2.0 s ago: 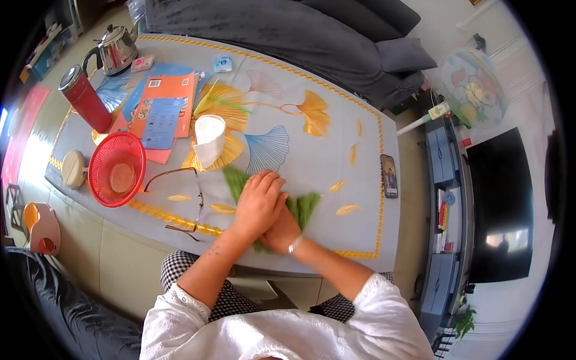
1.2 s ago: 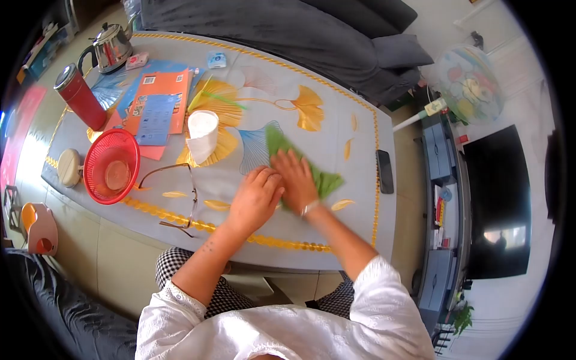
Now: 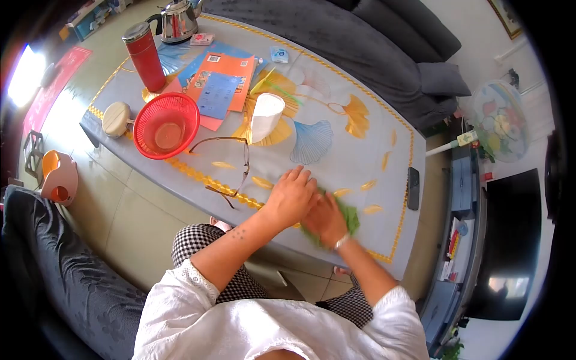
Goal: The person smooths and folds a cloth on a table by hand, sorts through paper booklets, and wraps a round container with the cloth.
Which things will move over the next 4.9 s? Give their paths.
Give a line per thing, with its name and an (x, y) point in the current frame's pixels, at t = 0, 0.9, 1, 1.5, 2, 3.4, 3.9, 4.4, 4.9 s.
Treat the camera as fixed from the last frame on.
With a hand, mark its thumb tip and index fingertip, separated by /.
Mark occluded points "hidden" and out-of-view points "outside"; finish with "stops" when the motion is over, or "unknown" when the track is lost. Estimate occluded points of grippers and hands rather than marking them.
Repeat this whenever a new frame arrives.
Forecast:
green cloth: (331, 220) (299, 218) (299, 218) (299, 218) (299, 218) (295, 216) (304, 167) (300, 164) (293, 148)
white tissue roll: (266, 115) (266, 115) (266, 115) (292, 117) (405, 204) (406, 210) stops
eyeglasses: (236, 171) (236, 171) (236, 171) (236, 171) (236, 171) (236, 171) (236, 171) (290, 163) (380, 221)
left hand: (316, 194)/(314, 178) (298, 172)/(291, 149) (293, 163)/(283, 138) (303, 188)/(303, 170) (306, 198)/(304, 185) (296, 232)/(290, 201) (303, 185)/(301, 156) (297, 176)/(292, 149) (297, 151)/(280, 123)
right hand: (303, 219)/(300, 201) (298, 155)/(295, 148) (296, 129)/(299, 116) (281, 118)/(302, 99) (399, 198)/(416, 197) (308, 232)/(308, 210) (257, 180)/(258, 165) (296, 181)/(297, 176) (378, 244)/(382, 239)

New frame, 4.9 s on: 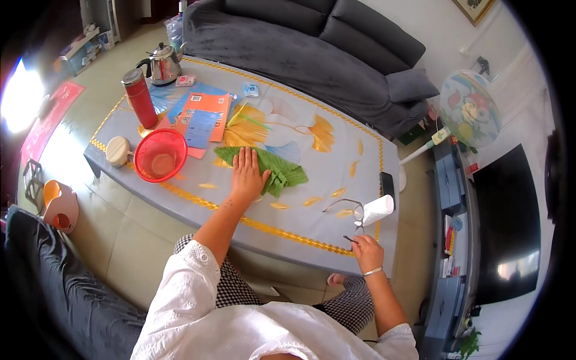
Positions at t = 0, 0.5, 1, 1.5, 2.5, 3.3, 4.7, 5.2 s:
green cloth: (267, 168) (253, 187) (247, 184) (241, 216) (238, 222) (206, 201) (276, 171) (268, 183)
left hand: (269, 169)/(252, 148) (255, 198)/(239, 173) (249, 195)/(235, 172) (182, 279)/(181, 279) (185, 267)/(189, 270) (112, 207)/(115, 207) (238, 177)/(243, 164) (235, 181)/(243, 167)
right hand: (353, 241)/(356, 237) (276, 214)/(270, 199) (258, 214)/(256, 193) (243, 232)/(234, 214) (235, 234)/(224, 214) (186, 214)/(179, 196) (256, 173)/(263, 156) (257, 123)/(261, 124)

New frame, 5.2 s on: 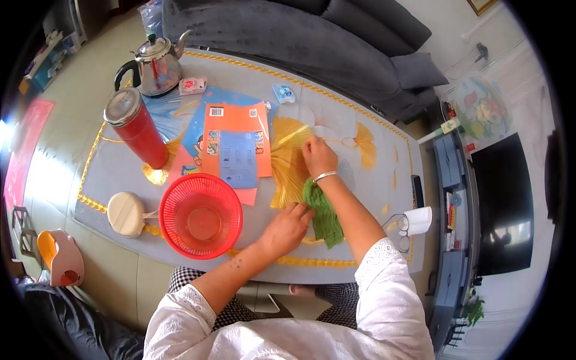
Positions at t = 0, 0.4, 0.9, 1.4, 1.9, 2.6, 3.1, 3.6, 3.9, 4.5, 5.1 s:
green cloth: (322, 212) (322, 212) (331, 205) (354, 141) (314, 208) (303, 227) (312, 221) (255, 229) (284, 224) (298, 252) (324, 250)
yellow and green plastic sticks: (293, 137) (394, 206) (387, 204) stops
clear round container: (203, 223) (203, 223) (203, 223) (203, 223) (203, 223) (203, 223) (208, 221) (257, 251) (278, 245) (299, 234) (294, 256)
left hand: (304, 226)/(311, 208) (308, 225)/(316, 211) (305, 220)/(310, 201) (303, 222)/(303, 203) (293, 229)/(300, 210) (179, 257)/(164, 251) (217, 240)/(209, 230) (261, 252)/(270, 247) (282, 276)/(285, 265) (292, 269)/(306, 259) (299, 282)/(283, 238)
right hand: (305, 143)/(310, 144) (396, 211)/(401, 210) (311, 206)/(307, 185) (334, 119)/(340, 110) (275, 218)/(275, 193) (288, 246)/(292, 223) (327, 214)/(323, 210) (266, 277)/(259, 260) (295, 203)/(278, 201) (313, 240)/(302, 231) (342, 253)/(330, 250)

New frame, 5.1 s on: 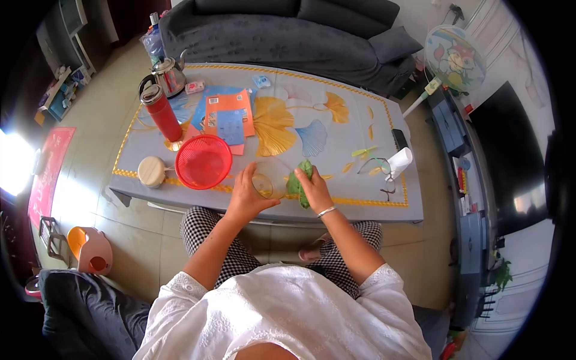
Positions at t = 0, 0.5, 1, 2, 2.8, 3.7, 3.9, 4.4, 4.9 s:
green cloth: (300, 182) (277, 213) (314, 199) (272, 174) (320, 214) (342, 206) (348, 173) (350, 153) (290, 172)
red plastic basket: (203, 162) (203, 162) (203, 162) (283, 187) (283, 198) (322, 169) (336, 138) (352, 123) (350, 124)
clear round container: (268, 179) (267, 204) (313, 182) (358, 177) (358, 177) (358, 177) (339, 144) (350, 129) (348, 128)
left hand: (276, 201)/(255, 159) (270, 222)/(265, 183) (251, 179)/(259, 179) (267, 203)/(265, 186) (268, 211)/(268, 193) (308, 173)/(304, 170) (310, 171)/(300, 163) (255, 161)/(257, 154) (260, 159)/(260, 150)
right hand: (300, 165)/(299, 174) (282, 225)/(283, 214) (320, 208)/(317, 196) (263, 189)/(268, 171) (314, 193)/(316, 191) (331, 197)/(335, 191) (343, 161)/(348, 160) (351, 137)/(357, 131) (287, 163)/(292, 165)

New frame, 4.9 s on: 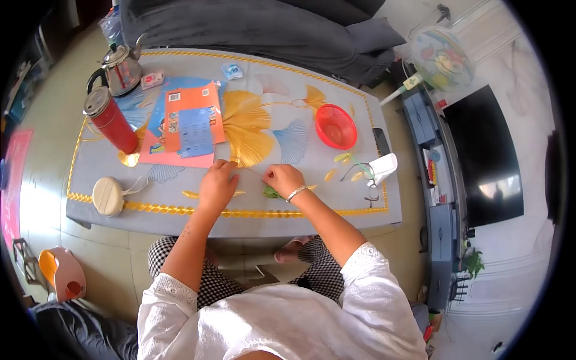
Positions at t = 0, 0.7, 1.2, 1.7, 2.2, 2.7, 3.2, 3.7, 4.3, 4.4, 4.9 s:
green cloth: (272, 191) (332, 145) (246, 165) (247, 157) (234, 186) (234, 186) (234, 186) (245, 190) (257, 194) (263, 173) (253, 119)
thin pink cord: (257, 173) (335, 120) (335, 127) stops
orange booklet with blue leaflet: (193, 119) (193, 119) (193, 119) (193, 119) (191, 119) (191, 121) (226, 122) (217, 135) (206, 132) (213, 139) (238, 149)
blue and pink picture book: (182, 122) (182, 122) (182, 122) (182, 122) (173, 127) (170, 131) (192, 141) (184, 178) (153, 217) stops
left hand: (235, 174)/(234, 163) (239, 171)/(238, 163) (227, 173)/(226, 162) (209, 169)/(207, 157) (163, 152)/(143, 138) (165, 146)/(146, 137) (184, 151)/(178, 142) (208, 147)/(199, 143) (187, 147)/(186, 139) (193, 154)/(192, 142) (219, 166)/(218, 143)
right hand: (265, 176)/(271, 176) (334, 122)/(335, 124) (243, 187)/(237, 169) (246, 177)/(245, 158) (206, 126)/(223, 116) (212, 125)/(218, 125) (241, 129)/(242, 125) (234, 145)/(235, 136) (252, 197)/(247, 177) (268, 181)/(268, 165) (262, 125)/(254, 107)

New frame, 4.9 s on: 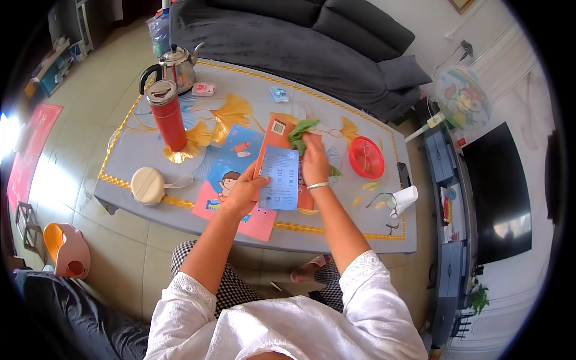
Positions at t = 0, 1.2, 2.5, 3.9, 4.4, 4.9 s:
green cloth: (306, 139) (305, 197) (319, 211) stops
orange booklet with blue leaflet: (284, 165) (242, 176) (275, 171) outside outside outside
blue and pink picture book: (237, 183) (237, 183) (296, 137) outside outside outside
left hand: (269, 176)/(269, 156) (221, 182)/(209, 168) (259, 182)/(259, 171) (362, 272)/(364, 259) (310, 257)/(316, 246) (282, 204)/(285, 193)
right hand: (310, 146)/(305, 130) (304, 185)/(310, 186) (303, 183)/(311, 156) outside outside (418, 317)/(425, 311)

